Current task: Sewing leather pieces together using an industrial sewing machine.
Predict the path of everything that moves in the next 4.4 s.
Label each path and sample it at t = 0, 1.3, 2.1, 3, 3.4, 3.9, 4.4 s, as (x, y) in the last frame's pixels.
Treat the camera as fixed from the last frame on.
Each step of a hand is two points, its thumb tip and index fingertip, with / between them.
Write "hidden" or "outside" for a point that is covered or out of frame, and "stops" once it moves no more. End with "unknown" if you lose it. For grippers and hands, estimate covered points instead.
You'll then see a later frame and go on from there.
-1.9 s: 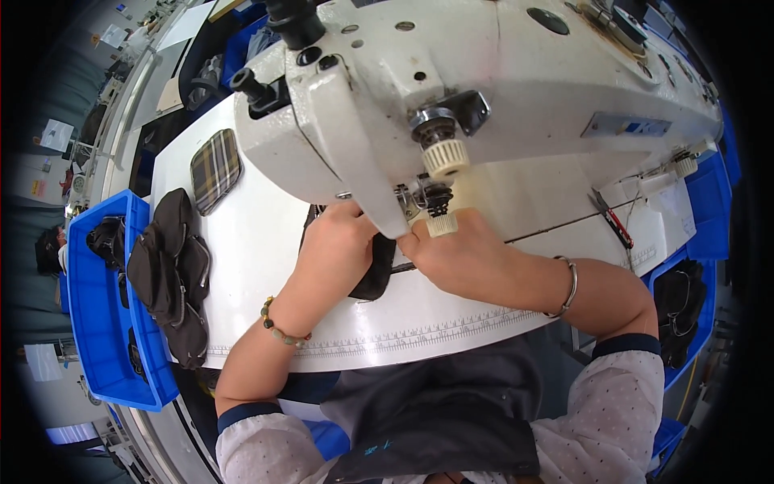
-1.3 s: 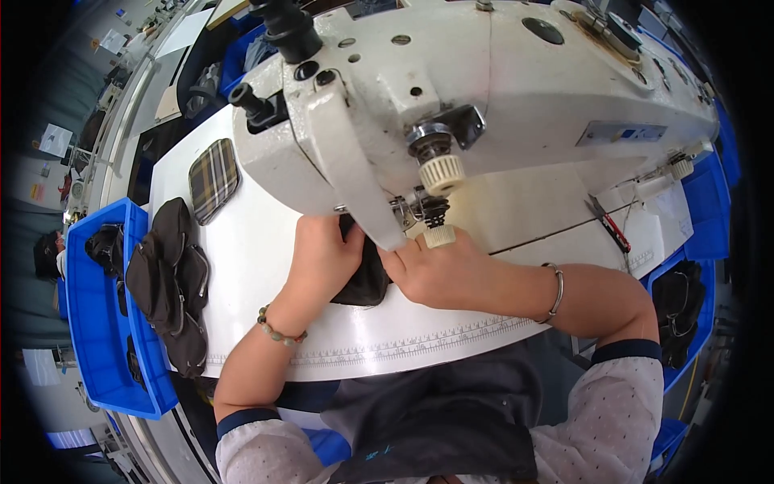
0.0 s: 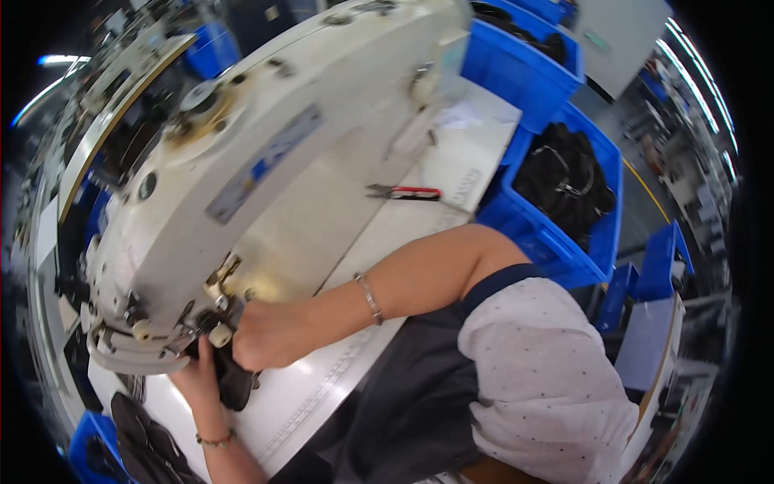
dark brown zippered pouch piece: (135, 430) (135, 430) (123, 476) (300, 425) (313, 422) (308, 430) (298, 421)
plaid rounded square panel: (132, 385) (137, 368) (224, 392) (228, 387) stops
left hand: (199, 336)/(189, 329) (156, 362)/(156, 368) (134, 483)/(125, 479) (290, 423)/(293, 415) (293, 417)/(304, 422) (267, 432)/(288, 433) (275, 418)/(282, 420)
right hand: (262, 358)/(264, 348) (294, 357)/(281, 357) (310, 385)/(272, 367) (295, 401)/(294, 401) (319, 412)/(319, 410) (316, 414)/(319, 409) (304, 410)/(312, 394)

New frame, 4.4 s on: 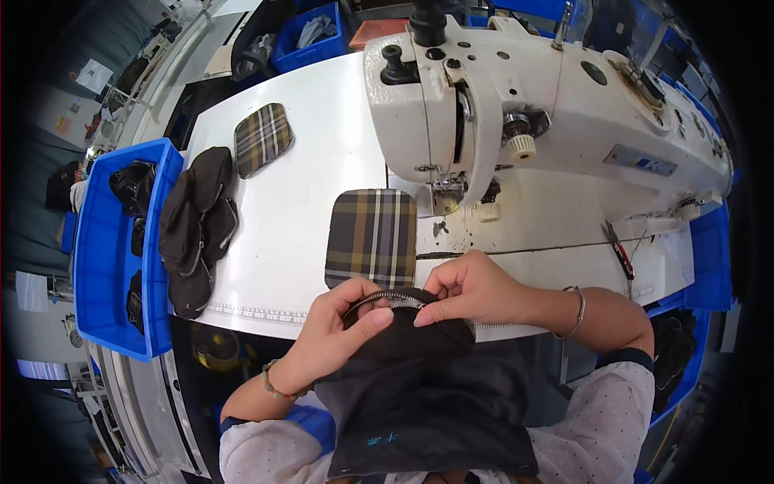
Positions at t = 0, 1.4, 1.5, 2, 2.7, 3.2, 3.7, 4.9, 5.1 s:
dark brown zippered pouch piece: (411, 328) (384, 264) (380, 266) (368, 284) (383, 268) (385, 273) (387, 274) (397, 225) (400, 213)
plaid rounded square panel: (371, 241) (428, 232) (428, 235) (413, 246) hidden hidden hidden hidden hidden
left hand: (386, 306)/(385, 312) (395, 214)/(389, 208) (394, 220)/(388, 206) (389, 244)/(382, 236) (412, 228)/(408, 222) (408, 226)/(404, 217) (413, 220)/(401, 212) (389, 211)/(396, 180) (405, 236)/(418, 210)
right hand: (419, 322)/(433, 316) (443, 279)/(441, 275) (441, 282)/(435, 280) (441, 281)/(439, 266) (438, 286)/(437, 277) (439, 295)/(446, 286) (447, 296)/(444, 283) (445, 232)/(434, 217) (444, 223)/(440, 212)

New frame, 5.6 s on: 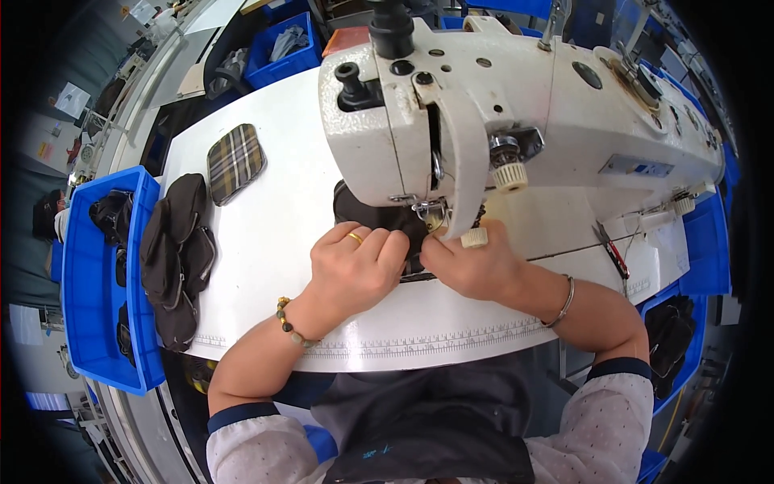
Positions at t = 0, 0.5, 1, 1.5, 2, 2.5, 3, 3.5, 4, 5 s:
dark brown zippered pouch piece: (376, 221) (368, 228) (376, 241) (375, 231) (375, 218) (374, 220) (374, 222) (372, 223) (370, 219) (372, 253)
plaid rounded square panel: hidden (404, 273) (399, 270) (398, 276) (394, 242) hidden hidden hidden hidden hidden
left hand: (391, 249)/(391, 246) (406, 257)/(415, 228) (407, 251)/(406, 237) (401, 264)/(407, 251) (397, 230)/(396, 213) (401, 233)/(402, 204) (406, 227)/(402, 216) (403, 229)/(403, 213) (397, 223)/(396, 200) (395, 221)/(390, 201)
right hand: (438, 251)/(443, 254) (439, 252)/(440, 252) (442, 265)/(442, 260) (439, 296)/(421, 270) (435, 260)/(433, 250) (434, 243)/(432, 239) (438, 239)/(430, 229) (441, 248)/(432, 236) (448, 249)/(427, 224) (442, 267)/(423, 249)

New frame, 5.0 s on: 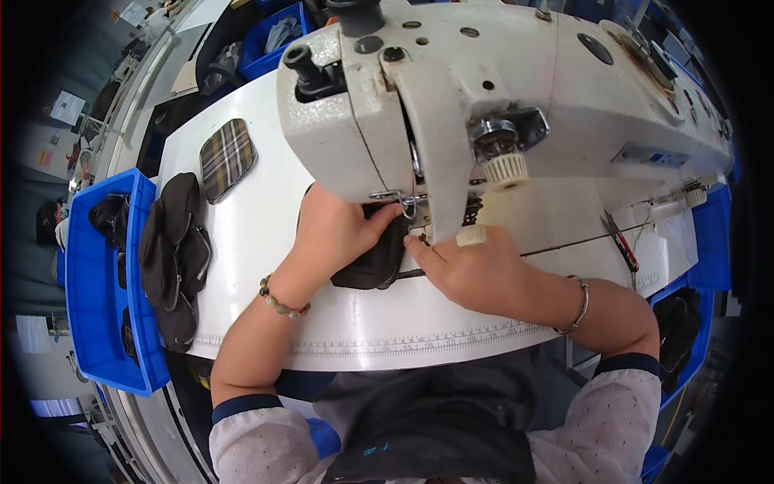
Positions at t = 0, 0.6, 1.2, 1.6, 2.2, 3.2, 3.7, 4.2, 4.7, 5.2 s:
dark brown zippered pouch piece: (368, 248) (375, 259) (346, 230) (348, 227) (353, 221) (351, 217) (347, 225) (334, 204) (331, 197) (331, 197)
left hand: (391, 213)/(385, 192) (393, 221)/(387, 191) (397, 281)/(413, 247) (397, 273)/(403, 246) (385, 245)/(395, 222) (402, 251)/(412, 230) (400, 266)/(408, 255) (391, 233)/(400, 220) (403, 224)/(405, 211) (398, 232)/(403, 215)
right hand: (441, 260)/(421, 242) (439, 278)/(435, 269) (440, 276)/(441, 270) (434, 273)/(438, 267) (437, 244)/(437, 241) (436, 253)/(436, 248) (440, 292)/(435, 279) (439, 260)/(425, 238) (437, 233)/(420, 227) (442, 243)/(436, 238)

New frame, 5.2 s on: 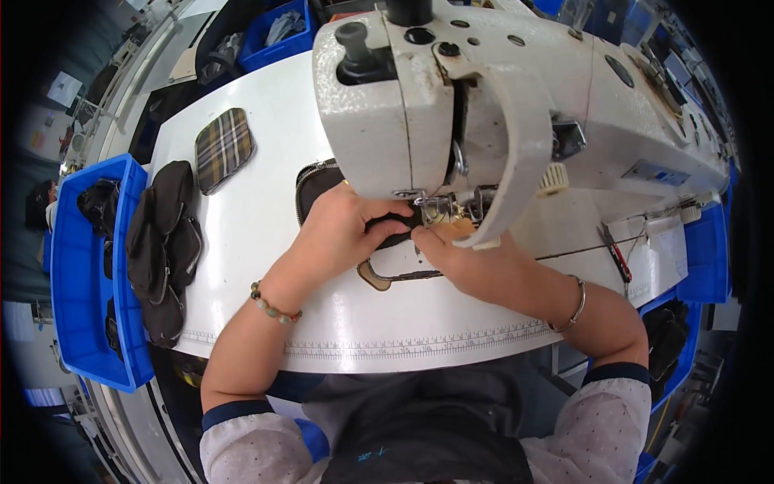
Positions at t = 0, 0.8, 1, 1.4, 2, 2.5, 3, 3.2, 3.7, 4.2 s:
dark brown zippered pouch piece: (331, 194) (292, 198) (294, 204) (350, 269) (373, 269) (386, 264) (373, 256) (375, 254) (378, 256) (385, 254)
left hand: (399, 233)/(404, 216) (378, 210)/(377, 195) (386, 210)/(378, 194) (389, 219)/(382, 209) (399, 211)/(379, 203) (396, 267)/(404, 221) (373, 271)/(396, 244) (371, 277)/(396, 252) (384, 284)/(404, 263) (383, 254)/(396, 232)
right hand: (441, 246)/(436, 241) (433, 255)/(438, 256) (433, 251)/(438, 253) (438, 260)/(442, 258) (433, 256)/(437, 253) (428, 293)/(428, 285) (419, 301)/(420, 287) (422, 310)/(421, 284) (430, 314)/(422, 293) (434, 284)/(440, 275)

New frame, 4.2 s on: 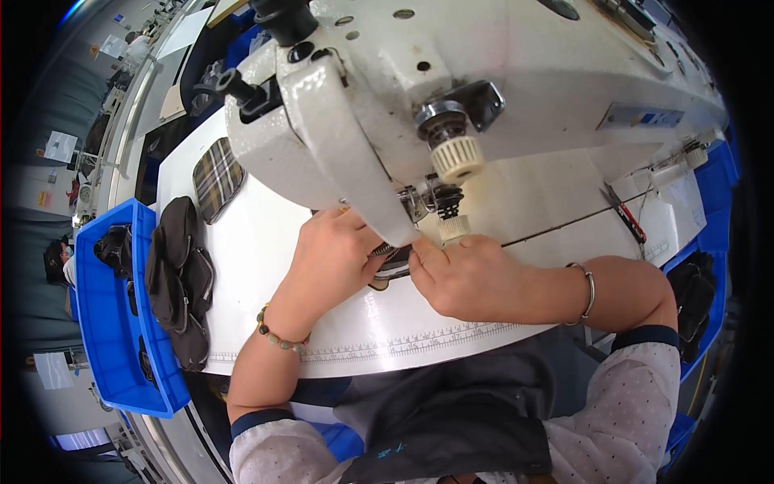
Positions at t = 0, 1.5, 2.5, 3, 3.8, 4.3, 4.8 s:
dark brown zippered pouch piece: (382, 253) (337, 220) (378, 266) (328, 222) (321, 225) (317, 230) (328, 239)
plaid rounded square panel: (392, 265) (361, 228) hidden hidden hidden hidden hidden
left hand: (381, 253)/(390, 230) (343, 209)/(352, 194) (379, 256)/(394, 232) (389, 253)/(404, 228) (379, 255)/(393, 230) (378, 263)/(395, 246) (390, 272)/(399, 249)
right hand: (437, 275)/(440, 265) (427, 266)/(412, 248) (419, 281)/(405, 264) (422, 277)/(418, 266) (420, 286)/(422, 277) (424, 287)/(424, 278) (430, 272)/(433, 267)

